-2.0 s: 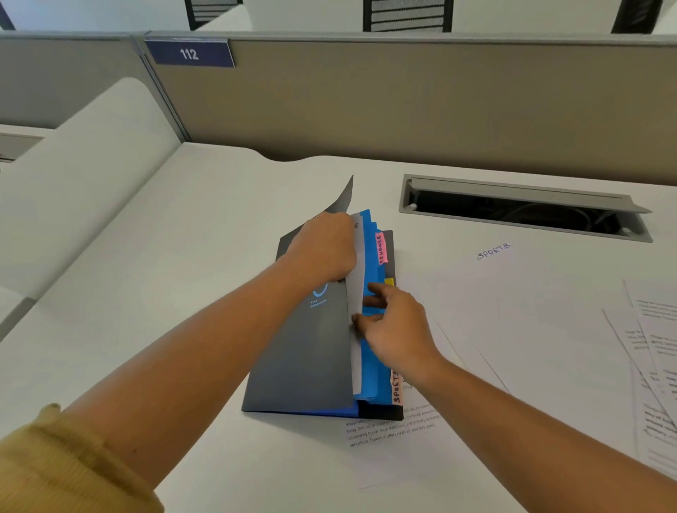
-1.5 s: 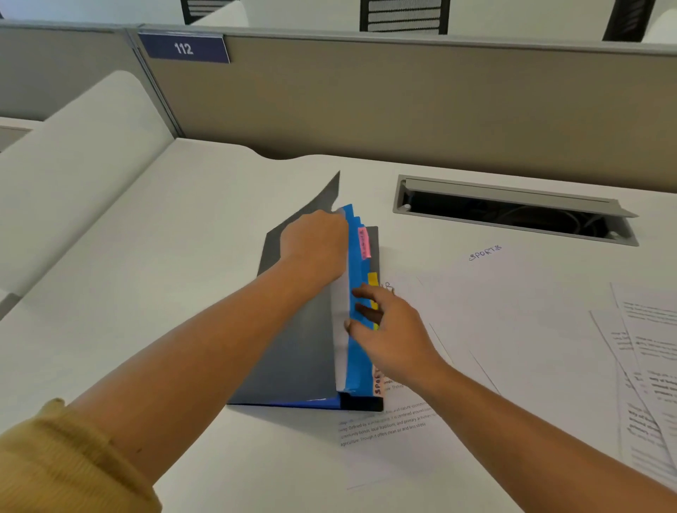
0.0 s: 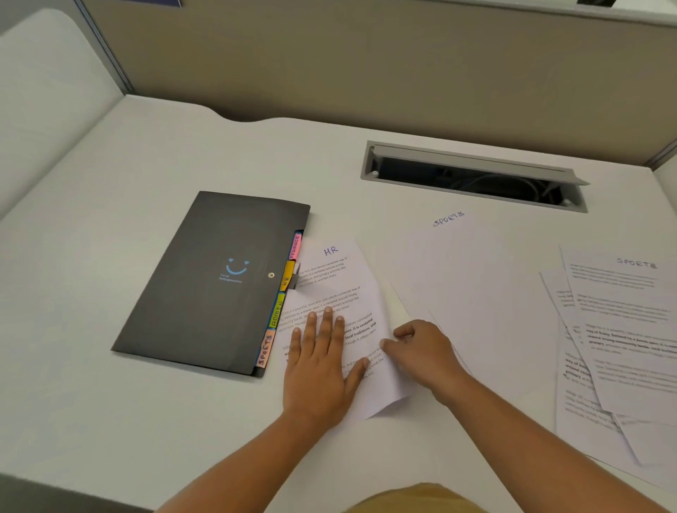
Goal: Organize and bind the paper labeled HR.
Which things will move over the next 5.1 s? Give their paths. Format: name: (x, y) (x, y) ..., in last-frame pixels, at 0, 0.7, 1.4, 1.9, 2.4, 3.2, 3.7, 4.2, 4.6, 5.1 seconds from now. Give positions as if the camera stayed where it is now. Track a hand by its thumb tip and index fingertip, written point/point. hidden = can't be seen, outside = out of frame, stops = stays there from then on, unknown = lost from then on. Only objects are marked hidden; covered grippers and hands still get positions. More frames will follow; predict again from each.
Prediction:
printed HR sheet: (338, 323) (405, 304) (446, 321) (537, 289) (413, 344) (358, 309) (361, 318) (379, 322) (341, 318) (361, 335)
printed HR papers: hidden hidden (358, 330) (383, 342) (331, 287) (272, 248) (274, 258) (290, 255) (246, 250) (272, 261)
blank sheet labeled SPORTS: (471, 296) (471, 296) (471, 296) (471, 296) (471, 296) (529, 294) (507, 296) (517, 305) (521, 298) (532, 313)
left hand: (362, 356)/(336, 319) (338, 314)/(316, 296) (383, 301)/(386, 306) (339, 318)/(336, 308) (351, 326)/(356, 317) (296, 297)/(297, 290) (300, 307)/(301, 299) (313, 306)/(315, 297) (278, 303)/(278, 294) (295, 315)/(298, 308)
right hand: (382, 340)/(395, 333) (452, 319)/(469, 344) (488, 344)/(476, 358) (566, 334)/(558, 324) (447, 362)/(435, 354) (449, 369)/(493, 314) (466, 348)/(489, 323) (469, 356)/(487, 332) (491, 338)/(493, 324) (436, 341)/(438, 330)

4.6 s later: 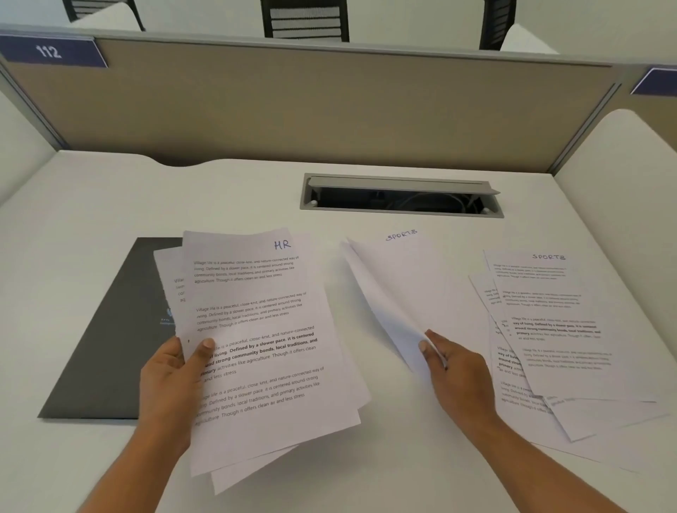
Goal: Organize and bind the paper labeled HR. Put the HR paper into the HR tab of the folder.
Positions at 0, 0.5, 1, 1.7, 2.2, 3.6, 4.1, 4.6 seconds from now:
dark gray tabbed folder: (137, 326) (137, 326) (137, 326) (137, 326) (148, 330) (176, 329) (188, 335) (192, 338)
printed HR sheet: (262, 344) (283, 354) (365, 355) (370, 358) (368, 355) (300, 299) (275, 295) (264, 300)
printed HR papers: (173, 291) (201, 298) (327, 463) (326, 459) (317, 455) (264, 393) (336, 346) (281, 384)
blank sheet labeled SPORTS: (413, 301) (371, 305) stops
left hand: (211, 339)/(212, 330) (229, 349)/(232, 341) (224, 339)/(226, 339) (236, 311)/(184, 272) (200, 302)/(196, 303) (201, 291)/(201, 291) (215, 298)/(214, 298) (214, 297)/(220, 296)
right hand: (425, 343)/(428, 330) (371, 354)/(376, 343) (396, 341)/(392, 338) (404, 344)/(401, 344) (402, 341)/(397, 337) (345, 267)/(333, 268) (313, 267)/(304, 262) (289, 284)/(279, 284)

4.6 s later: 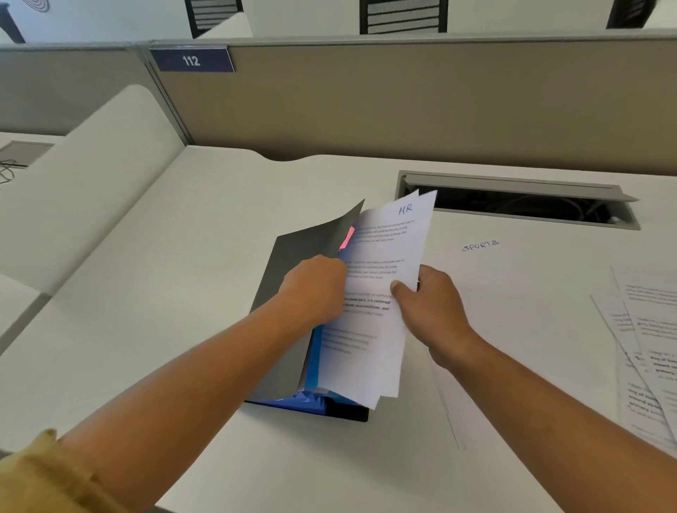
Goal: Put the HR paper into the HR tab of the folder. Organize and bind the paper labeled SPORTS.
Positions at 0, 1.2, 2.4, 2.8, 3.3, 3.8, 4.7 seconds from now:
printed HR sheet: (372, 296) (343, 297) hidden hidden hidden hidden hidden
blank sheet labeled SPORTS: (508, 317) (508, 317) (508, 317) (508, 317) (557, 340) (547, 334) (523, 369)
left hand: (325, 287)/(331, 287) (336, 282)/(334, 262) (364, 311)/(362, 268) (408, 341)/(377, 299) (481, 390)/(431, 336) (469, 379)/(453, 335) (426, 365)/(428, 348)
right hand: (399, 282)/(388, 282) (330, 312)/(340, 283) (420, 346)/(415, 325) (531, 370)/(543, 334) (553, 350)/(584, 336) (522, 369)/(553, 351) outside

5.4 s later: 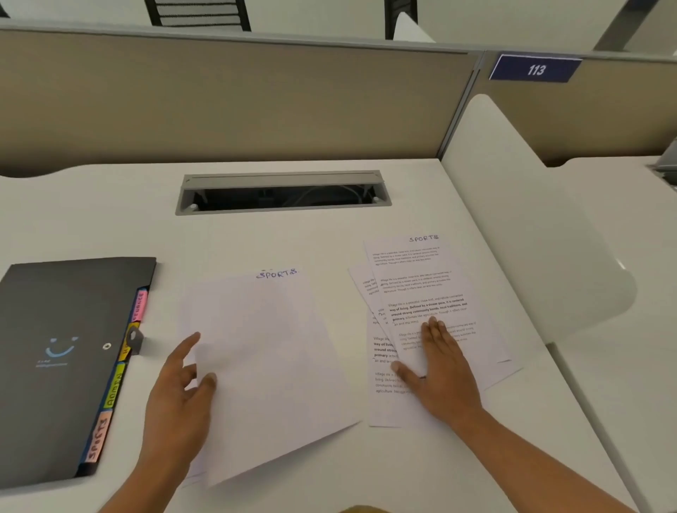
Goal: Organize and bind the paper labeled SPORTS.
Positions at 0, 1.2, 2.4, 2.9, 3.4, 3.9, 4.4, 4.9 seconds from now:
blank sheet labeled SPORTS: (264, 365) (309, 365) (310, 380) hidden hidden hidden hidden hidden
printed SPORTS sheet: (428, 307) (239, 352) (230, 337) (242, 335) (211, 307) hidden hidden hidden
printed SPORTS sheet: (368, 291) (368, 291) (431, 318) (349, 290) (308, 315) (286, 346) (257, 353) (243, 350)
printed SPORTS sheet: hidden (412, 286) (412, 286) (412, 286) (412, 286) (412, 286) (429, 309) (429, 301)
left hand: (211, 369)/(202, 328) (210, 365)/(170, 325) (178, 347)/(184, 329) (223, 350)/(228, 331) (214, 315)/(240, 312) (244, 348)/(242, 337) (204, 328)/(205, 326) (206, 328)/(202, 320)
right hand: (394, 359)/(428, 318) (405, 323)/(422, 299) (488, 319)/(484, 320) (404, 316)/(396, 307) (350, 349)/(345, 320) (319, 361)/(318, 328) (461, 328)/(499, 321) (458, 332)/(473, 328)

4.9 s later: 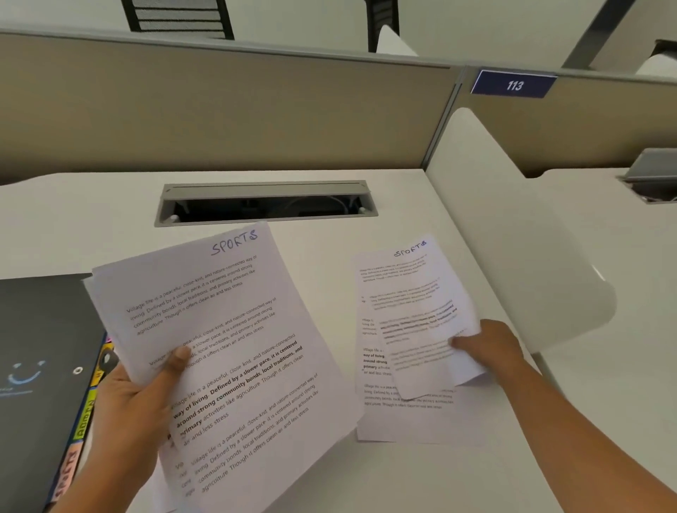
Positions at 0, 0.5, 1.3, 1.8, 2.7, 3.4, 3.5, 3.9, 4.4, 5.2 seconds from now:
printed SPORTS sheet: (227, 370) (229, 375) (195, 347) (185, 330) (132, 320) (145, 320) (148, 322) (144, 318) (129, 326) (138, 310)
printed SPORTS sheet: (418, 315) (348, 289) (265, 378) (261, 382) (192, 388) hidden hidden hidden hidden hidden
printed SPORTS sheet: (386, 402) (386, 402) (386, 402) (386, 402) (358, 305) (191, 389) (196, 398) (176, 404) (186, 393) (190, 389)
printed SPORTS sheet: hidden hidden hidden hidden (399, 356) (399, 356) (399, 356) (399, 356) (412, 357) (407, 338)
left hand: (188, 351)/(184, 342) (196, 353)/(191, 342) (221, 347)/(238, 356) (223, 358)/(218, 339) (178, 364)/(164, 326) (190, 348)/(178, 328) (203, 366)/(179, 331) (186, 374)/(110, 311) (159, 379)/(156, 369) (161, 368)/(163, 358)
right hand: (447, 344)/(461, 340) (399, 315)/(393, 311) (337, 363)/(330, 366) (337, 388)/(331, 378) (410, 345)/(402, 338) (308, 384)/(297, 383) (303, 392)/(293, 390) (390, 363)/(416, 344) (421, 374)/(466, 379) (443, 341)/(442, 342)

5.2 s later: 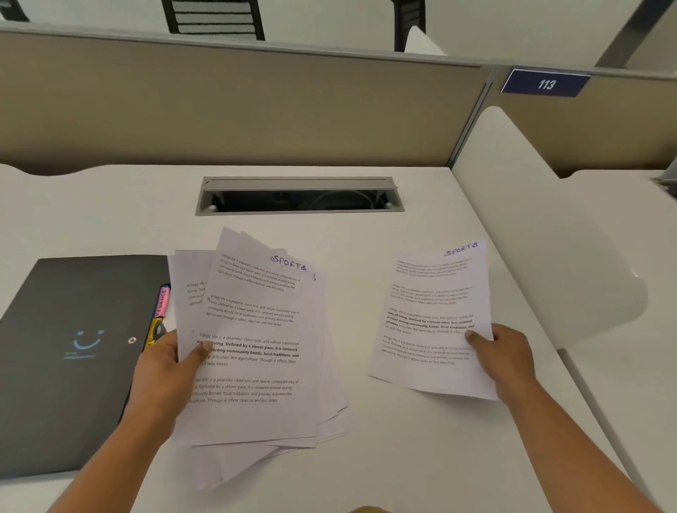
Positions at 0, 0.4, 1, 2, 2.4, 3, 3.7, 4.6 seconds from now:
printed SPORTS sheet: (254, 344) (259, 327) hidden hidden hidden hidden hidden hidden
printed SPORTS sheet: (436, 323) (391, 283) (299, 329) (293, 287) (296, 290) (301, 301) (226, 325) (180, 324)
left hand: (208, 340)/(210, 331) (215, 329)/(218, 318) (243, 326)/(261, 317) (274, 286)/(265, 262) (278, 293)/(283, 273) (280, 308)/(280, 284) (232, 337)/(224, 314) (180, 311)/(182, 292)
right hand: (469, 330)/(468, 332) (432, 307)/(424, 300) (359, 343)/(352, 323) (362, 283)/(357, 255) (351, 293)/(352, 262) (337, 319)/(343, 282) (301, 343)/(293, 319) (282, 324)/(282, 313)

